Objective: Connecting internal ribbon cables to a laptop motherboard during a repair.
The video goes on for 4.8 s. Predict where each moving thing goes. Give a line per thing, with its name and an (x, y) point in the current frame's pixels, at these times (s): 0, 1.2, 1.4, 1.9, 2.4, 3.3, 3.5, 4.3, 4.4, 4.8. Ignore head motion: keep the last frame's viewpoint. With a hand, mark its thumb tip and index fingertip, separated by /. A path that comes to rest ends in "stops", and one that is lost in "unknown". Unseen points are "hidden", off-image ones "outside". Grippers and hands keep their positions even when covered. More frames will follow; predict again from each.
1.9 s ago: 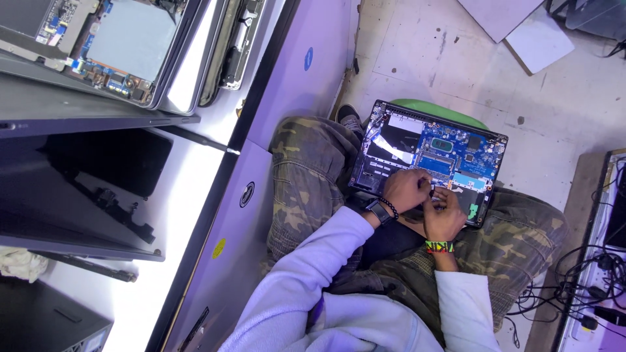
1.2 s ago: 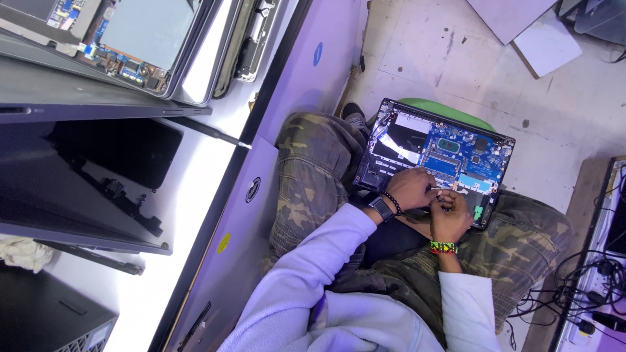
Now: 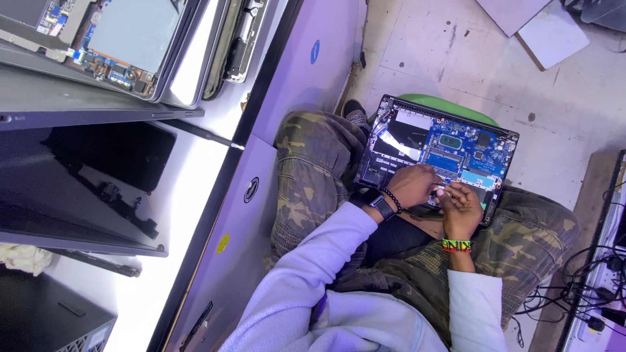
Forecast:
right hand: (440, 190)/(453, 184) (445, 190)/(451, 187) (447, 187)/(452, 186) (447, 181)/(450, 179) (447, 180)/(452, 181) (443, 178)/(447, 180) (443, 176)/(447, 179) (443, 185)/(446, 181) (442, 185)/(446, 181) (447, 187)/(449, 184)

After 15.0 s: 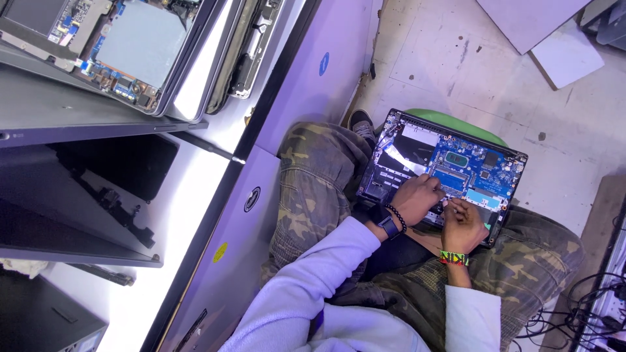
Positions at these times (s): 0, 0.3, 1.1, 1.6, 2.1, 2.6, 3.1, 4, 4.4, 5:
left hand: (434, 199)/(438, 198) (439, 204)/(436, 197) (439, 199)/(436, 195) (440, 199)/(436, 198) (435, 211)/(436, 200) (438, 210)/(436, 199) (442, 208)/(442, 197) (438, 199)/(437, 197) (436, 213)/(442, 199) (437, 218)/(445, 208)

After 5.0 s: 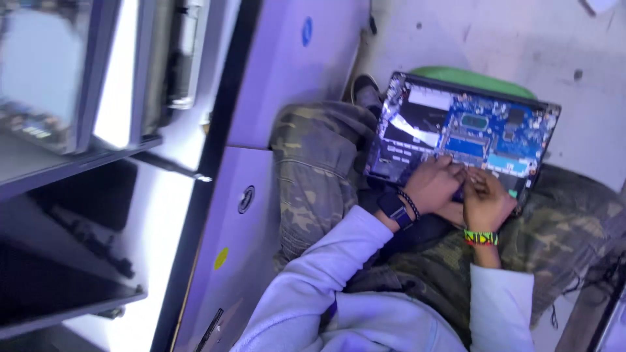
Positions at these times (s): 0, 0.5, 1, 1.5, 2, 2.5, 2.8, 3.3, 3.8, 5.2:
left hand: (453, 187)/(461, 176) (451, 186)/(464, 168) (454, 167)/(461, 161) (455, 165)/(458, 165) (461, 167)/(458, 169) (443, 165)/(443, 162) (448, 175)/(442, 174) (450, 169)/(448, 170) (451, 174)/(449, 174) (451, 169)/(450, 168)

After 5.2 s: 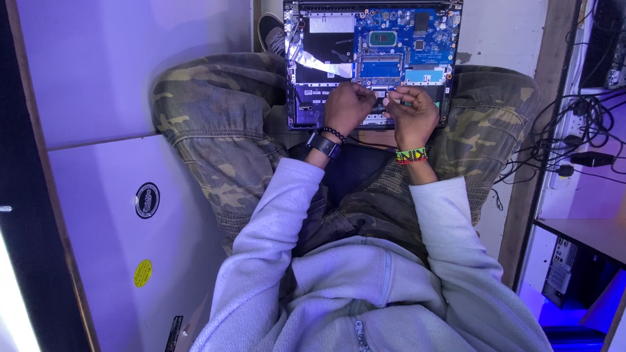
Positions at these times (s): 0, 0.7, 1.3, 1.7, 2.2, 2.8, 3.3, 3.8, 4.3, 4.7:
left hand: (373, 97)/(373, 97) (373, 91)/(371, 93) (373, 94)/(373, 97) (374, 93)/(374, 98) (376, 94)/(373, 100) (377, 93)/(374, 96) (378, 93)/(375, 94) (374, 93)/(374, 95) (373, 111)/(375, 95) (370, 120)/(367, 121)
right hand: (385, 99)/(398, 89) (384, 93)/(397, 87) (387, 95)/(395, 84) (386, 91)/(390, 80) (385, 93)/(387, 87) (394, 96)/(386, 83) (386, 96)/(377, 85) (400, 91)/(391, 80) (389, 104)/(383, 94) (411, 93)/(403, 83)

